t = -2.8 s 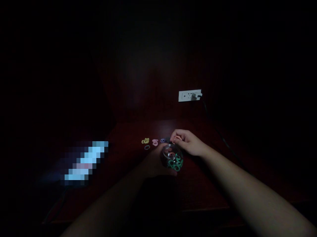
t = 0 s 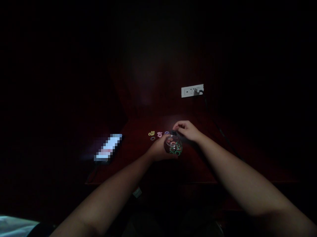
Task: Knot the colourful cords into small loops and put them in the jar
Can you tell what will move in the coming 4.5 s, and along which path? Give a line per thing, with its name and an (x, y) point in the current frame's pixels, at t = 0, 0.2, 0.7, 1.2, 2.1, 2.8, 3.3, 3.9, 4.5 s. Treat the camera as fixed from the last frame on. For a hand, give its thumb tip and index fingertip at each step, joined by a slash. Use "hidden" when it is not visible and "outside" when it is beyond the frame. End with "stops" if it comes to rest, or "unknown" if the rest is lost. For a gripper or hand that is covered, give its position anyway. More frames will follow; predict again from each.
clear plastic jar: (173, 145) (173, 145) (174, 145) (173, 145) (174, 145) (148, 153) (148, 153) (149, 152) (159, 152)
bunch of orange cord loops: (176, 130) (175, 132) (174, 136) (173, 140) (172, 141) (144, 150) (144, 150) (145, 151) (155, 150)
single green cord loop: (153, 138) (153, 138) (153, 138) (153, 138) (153, 138) hidden hidden (164, 147) hidden
left hand: (178, 159)/(175, 138) (178, 159)/(175, 137) (178, 159)/(175, 137) (178, 159)/(175, 137) (179, 159)/(175, 137) (152, 167)/(147, 145) (153, 167)/(147, 145) (153, 166)/(147, 146) (165, 166)/(157, 145)
right hand: (175, 129)/(174, 131) (174, 131)/(173, 129) (173, 135)/(175, 135) (173, 135)/(174, 138) (178, 129)/(179, 134) (155, 144)/(153, 140) (159, 144)/(158, 143) (166, 143)/(166, 146) (167, 146)/(162, 143)

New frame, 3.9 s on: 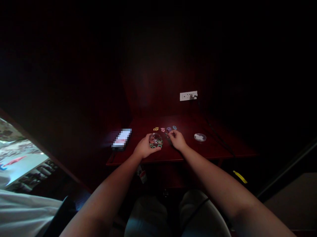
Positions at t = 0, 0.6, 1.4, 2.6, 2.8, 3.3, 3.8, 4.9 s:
clear plastic jar: (156, 140) (164, 140) (168, 139) stops
bunch of orange cord loops: (153, 139) (161, 139) (165, 137) stops
bunch of blue cord loops: (174, 128) (174, 128) (174, 128) (178, 129) (179, 128) (181, 126) (179, 129) (178, 132)
left hand: (160, 149)/(154, 136) (169, 149)/(162, 135) (172, 149)/(165, 134) stops
right hand: (169, 134)/(169, 136) (171, 135)/(166, 132) (180, 133)/(181, 127) (179, 131)/(177, 131) (180, 131)/(177, 131) (180, 125)/(179, 124) (180, 131)/(177, 130) (181, 133)/(177, 134)

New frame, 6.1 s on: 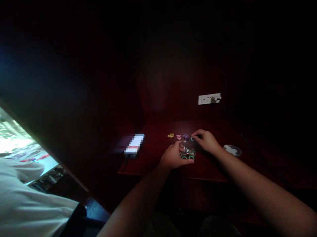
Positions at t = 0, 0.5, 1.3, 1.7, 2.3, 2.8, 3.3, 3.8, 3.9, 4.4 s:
bunch of blue cord loops: (192, 138) (184, 139) (183, 140) (183, 141) (185, 142) (186, 141) (187, 141) (186, 141) (187, 140) (188, 137)
right hand: (193, 136)/(192, 137) (185, 139)/(182, 140) (184, 140)/(181, 140) (183, 141)/(182, 140) (183, 141)/(182, 139) (186, 141)/(185, 140) stops

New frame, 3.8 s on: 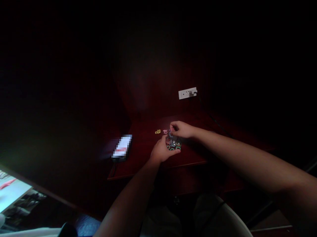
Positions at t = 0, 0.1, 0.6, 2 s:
right hand: (171, 134)/(173, 133) (172, 135)/(173, 133) (171, 134)/(172, 133) (173, 134)/(168, 127)

